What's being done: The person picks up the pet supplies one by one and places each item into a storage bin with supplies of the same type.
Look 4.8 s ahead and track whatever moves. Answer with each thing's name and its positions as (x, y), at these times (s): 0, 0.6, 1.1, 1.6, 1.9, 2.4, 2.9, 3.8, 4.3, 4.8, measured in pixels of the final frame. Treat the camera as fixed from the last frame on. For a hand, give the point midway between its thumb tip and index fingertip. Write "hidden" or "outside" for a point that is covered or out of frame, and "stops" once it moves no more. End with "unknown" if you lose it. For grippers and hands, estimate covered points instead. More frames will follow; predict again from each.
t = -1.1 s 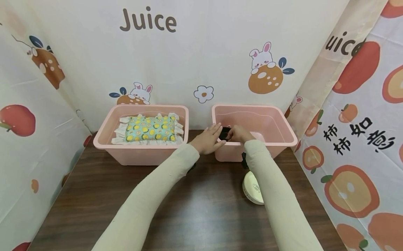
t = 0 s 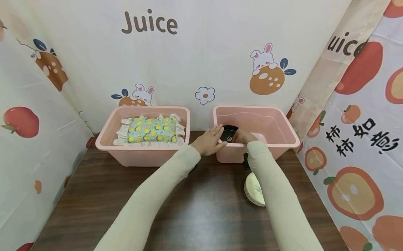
cream cat-ear pet bowl: (255, 190) (255, 190) (255, 190) (255, 190) (255, 190) (255, 190) (266, 188) stops
right hand: (234, 144) (230, 137) (239, 136) (259, 152) (266, 170) (255, 193) (250, 198) (250, 196) (251, 198) (255, 199)

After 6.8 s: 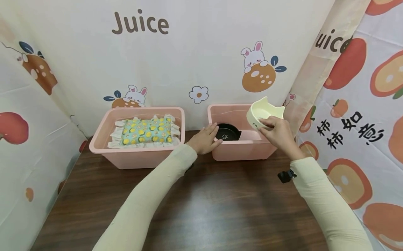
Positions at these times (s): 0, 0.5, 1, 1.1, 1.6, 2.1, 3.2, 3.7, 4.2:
cream cat-ear pet bowl: (264, 116) (259, 117) (253, 123) (252, 123) (250, 127) (249, 130) (247, 133) stops
right hand: (259, 124) (254, 125) (252, 128) (252, 128) (251, 133) (253, 136) (250, 139) unknown

